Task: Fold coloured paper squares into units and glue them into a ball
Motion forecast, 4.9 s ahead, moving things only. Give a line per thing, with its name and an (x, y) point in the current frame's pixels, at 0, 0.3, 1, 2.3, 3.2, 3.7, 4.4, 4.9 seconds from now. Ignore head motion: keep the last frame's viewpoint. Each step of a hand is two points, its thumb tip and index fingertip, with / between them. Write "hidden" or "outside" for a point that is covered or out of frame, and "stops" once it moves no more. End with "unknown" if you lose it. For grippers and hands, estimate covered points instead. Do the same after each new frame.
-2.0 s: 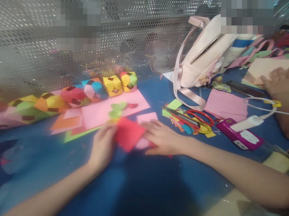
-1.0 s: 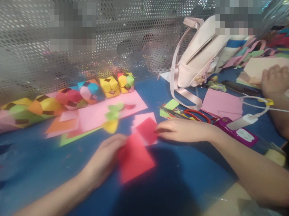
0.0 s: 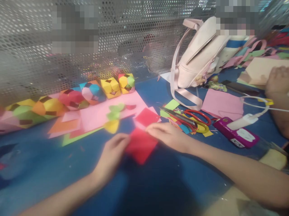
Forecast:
red paper square with creases: (141, 146) (145, 149) (144, 156) (139, 136) (145, 153) stops
left hand: (129, 139)/(131, 141) (133, 145)/(137, 140) (132, 150)/(138, 151) (131, 143)/(130, 146) (130, 148)/(134, 145) (131, 150)/(136, 152) (130, 150)/(134, 154) (130, 151)/(134, 155)
right hand: (148, 133)/(145, 138) (148, 138)/(149, 142) (148, 147)/(140, 149) (148, 136)/(147, 122) (153, 144)/(143, 135) (148, 145)/(148, 150) (152, 154)/(153, 158) (155, 156)/(155, 159)

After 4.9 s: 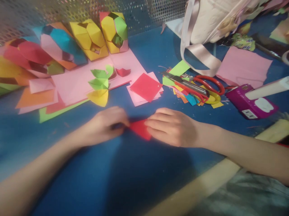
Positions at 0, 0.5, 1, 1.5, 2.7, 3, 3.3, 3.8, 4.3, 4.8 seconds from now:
red paper square with creases: (140, 129) (140, 129) (140, 129) (140, 128) (138, 123) (138, 123) (147, 125) (146, 126) (138, 117) (146, 127)
left hand: (124, 126)/(128, 130) (123, 127)/(129, 130) (123, 126)/(128, 130) (122, 122)/(125, 128) (154, 151)/(147, 149) (156, 151)/(150, 149) (158, 154)/(149, 150) (152, 148)/(141, 143) (146, 142)/(144, 141) (145, 136)/(141, 134)
right hand: (152, 130)/(152, 133) (152, 132)/(152, 133) (152, 132)/(152, 133) (153, 135)/(152, 134) (156, 133)/(143, 123) (157, 133)/(144, 121) (169, 130)/(155, 117) (170, 130)/(157, 119) (153, 130)/(141, 121) (159, 129)/(150, 127)

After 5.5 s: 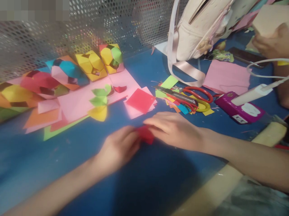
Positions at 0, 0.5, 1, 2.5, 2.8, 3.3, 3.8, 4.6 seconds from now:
red paper square with creases: (145, 134) (144, 133) (138, 125) (145, 136) (147, 137) (141, 131) (142, 128) (141, 133)
left hand: (137, 142)/(140, 137) (134, 137)/(135, 133) (133, 133)/(135, 132) (132, 134)/(141, 127) (133, 138)/(141, 131) (132, 132)/(135, 128) (121, 122)/(124, 120) (117, 120)/(119, 130)
right hand: (151, 127)/(147, 128) (149, 120)/(149, 108) (148, 122)/(148, 102) (153, 127)/(137, 121) (156, 125)/(146, 126) (149, 121)/(144, 104) (150, 122)/(143, 107) (148, 123)/(139, 114)

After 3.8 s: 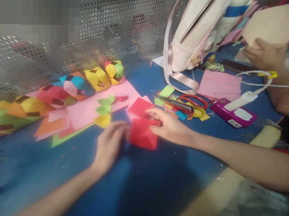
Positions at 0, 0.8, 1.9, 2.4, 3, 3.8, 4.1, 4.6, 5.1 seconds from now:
red paper square with creases: (143, 134) (142, 139) (144, 141) (144, 141) (144, 141) (144, 141) (144, 142) (139, 127) (140, 132)
left hand: (124, 128)/(126, 126) (121, 126)/(122, 136) (127, 141)/(128, 145) (137, 148)/(132, 154) outside (126, 129)/(125, 126) (133, 134)/(134, 133) (125, 132)/(125, 131) (132, 137)/(129, 127)
right hand: (151, 128)/(144, 114) (149, 129)/(140, 121) (169, 101)/(175, 114) (153, 132)/(148, 129) outside (165, 104)/(161, 107) (155, 116)/(150, 118) (149, 120)/(148, 120) (149, 123)/(148, 124)

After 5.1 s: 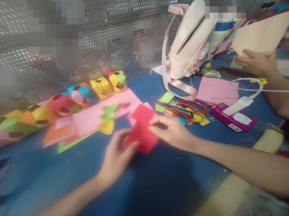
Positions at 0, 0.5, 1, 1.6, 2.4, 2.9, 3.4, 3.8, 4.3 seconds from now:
red paper square with creases: (142, 137) (142, 145) (138, 140) (138, 142) (136, 142) (136, 141) (136, 143) (141, 148) (143, 151)
left hand: (135, 142)/(131, 132) (137, 142)/(136, 141) (133, 139)/(132, 137) (136, 140)/(134, 138) (133, 136)/(133, 131) (133, 138)/(134, 133) (134, 137)/(136, 134) (136, 138)/(140, 138) (141, 143)/(144, 144)
right hand: (151, 129)/(150, 130) (146, 142)/(141, 140) (147, 133)/(144, 131) (145, 133)/(144, 129) (145, 140)/(145, 139) (144, 138)/(144, 138) (145, 137)/(146, 138) (144, 138)/(147, 138) (145, 135)/(143, 141)

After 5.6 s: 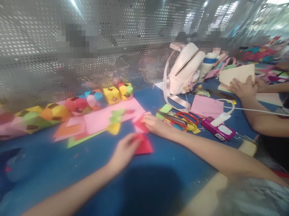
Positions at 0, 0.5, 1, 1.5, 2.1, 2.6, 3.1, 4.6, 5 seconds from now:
red paper square with creases: (143, 145) (141, 144) (142, 145) (142, 145) (141, 144) (136, 142) (137, 142) (139, 144) (138, 145)
left hand: (141, 139)/(143, 139) (139, 137)/(140, 140) (139, 138)/(140, 140) (139, 138)/(140, 141) (137, 138)/(138, 140) (135, 136)/(136, 136) (134, 136)/(136, 136) (136, 138)/(138, 140) (134, 139)/(138, 138)
right hand: (146, 122)/(141, 125) (147, 113)/(144, 113) (144, 120)/(142, 125) (144, 119)/(139, 123) (144, 124)/(139, 127) (139, 135)/(137, 138) (139, 134)/(137, 137) (140, 135)/(137, 137) (140, 136)/(135, 141)

